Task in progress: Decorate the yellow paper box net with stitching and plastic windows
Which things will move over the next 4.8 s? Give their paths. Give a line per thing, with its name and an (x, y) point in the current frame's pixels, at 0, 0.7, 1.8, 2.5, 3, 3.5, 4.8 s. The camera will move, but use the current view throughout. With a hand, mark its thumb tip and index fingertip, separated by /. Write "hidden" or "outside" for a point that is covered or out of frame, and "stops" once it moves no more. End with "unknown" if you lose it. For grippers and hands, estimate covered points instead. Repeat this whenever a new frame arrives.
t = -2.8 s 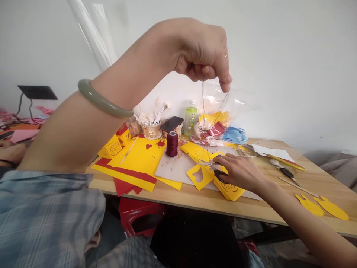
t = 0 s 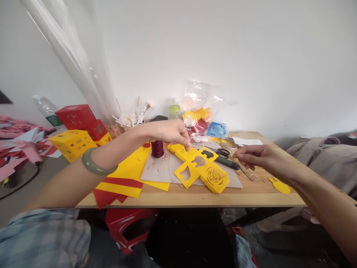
length of dark red thread: (213, 151) (205, 147) (204, 138) (181, 144) (175, 144) hidden (214, 154)
left hand: (190, 146)/(187, 151) (158, 126)/(156, 133) (200, 98)/(208, 98) (136, 111)/(135, 106) (125, 107)/(121, 102) (144, 120)/(146, 116) (189, 169)/(192, 166)
right hand: (234, 155)/(233, 161) (259, 162)/(261, 169) (213, 144)/(196, 146) (227, 167)/(229, 167) (226, 172)/(227, 175) (249, 219)/(244, 215) (253, 125)/(257, 129)

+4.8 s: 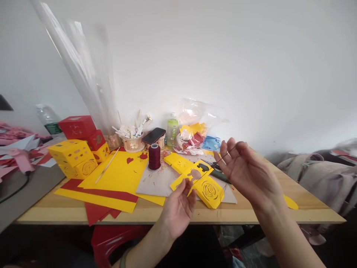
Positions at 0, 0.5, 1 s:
length of dark red thread: (208, 168) (224, 170) (224, 168)
left hand: (185, 182)/(187, 179) (197, 190)/(201, 190) (201, 193)/(205, 194)
right hand: (240, 143)/(242, 147) (249, 129)/(257, 129) (255, 127)/(268, 128)

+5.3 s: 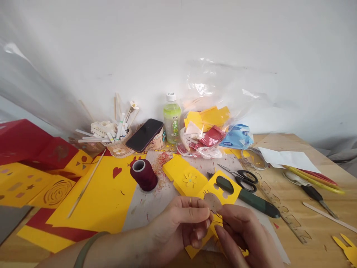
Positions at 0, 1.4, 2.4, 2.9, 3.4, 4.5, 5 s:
length of dark red thread: (216, 216) (192, 215) (207, 238) (190, 225) (200, 212) (189, 179) (192, 180)
maroon thread spool: (143, 175) (143, 175) outside (315, 113) (263, 123) stops
left hand: (213, 212)/(207, 219) (190, 215)/(182, 222) (183, 238)/(171, 236) (170, 214)/(161, 218) (197, 185)/(190, 186) (190, 145)/(184, 149) (187, 144)/(185, 151)
right hand: (219, 225)/(212, 214) (197, 207)/(190, 201) (356, 106)/(350, 113) unknown

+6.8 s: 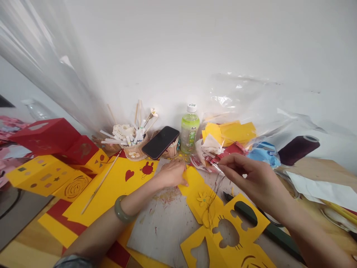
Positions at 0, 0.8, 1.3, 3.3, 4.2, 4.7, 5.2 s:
length of dark red thread: (213, 201) (227, 190) hidden hidden hidden hidden (238, 241)
yellow paper box net with cutouts: (225, 229) (225, 234) (251, 215) (213, 198) (204, 201) (203, 224) (203, 265)
left hand: (188, 186)/(185, 173) (189, 170)/(193, 170) (179, 143)/(196, 148) (212, 209)/(222, 219) unknown
right hand: (220, 165)/(220, 171) (250, 152)/(251, 159) (343, 150)/(325, 140) (279, 192)/(265, 190) (237, 204)/(223, 209) (284, 214)/(259, 202) (239, 192)/(228, 187)

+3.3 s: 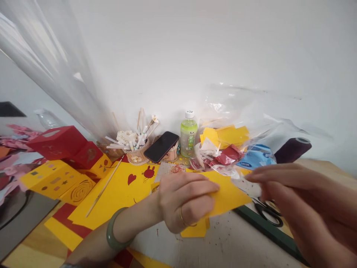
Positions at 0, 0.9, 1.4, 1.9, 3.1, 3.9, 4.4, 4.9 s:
length of dark red thread: hidden hidden hidden (226, 223) (221, 223) (205, 220) (201, 217) (204, 237)
yellow paper box net with cutouts: (209, 195) (202, 197) (201, 219) (198, 249) (198, 247) (187, 234) (183, 234) (183, 243)
right hand: (260, 183)/(248, 182) (227, 196)/(216, 202) (266, 203)/(248, 196) (226, 183)/(219, 181) (221, 182)/(227, 195) outside (345, 225)/(339, 233) (284, 205)/(276, 207)

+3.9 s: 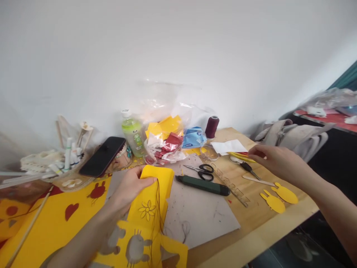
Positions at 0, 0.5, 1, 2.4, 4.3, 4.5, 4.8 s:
black-handled scissors: (201, 171) (201, 171) (201, 171) (164, 193) hidden (202, 168) hidden
length of dark red thread: (158, 205) (156, 204) (161, 219) (152, 196) hidden hidden hidden
yellow paper box net with cutouts: (142, 227) (140, 229) (142, 238) (138, 223) (139, 190) (142, 189) (141, 188)
left hand: (158, 178)/(156, 174) (154, 177)/(151, 173) (160, 186)/(161, 182) (146, 171)/(141, 170) (148, 191)/(146, 198) (151, 194)/(147, 200) (154, 194)/(146, 200)
right hand: (248, 156)/(250, 160) (235, 161)/(235, 166) (210, 163)/(208, 167) (166, 197)/(163, 203) unknown

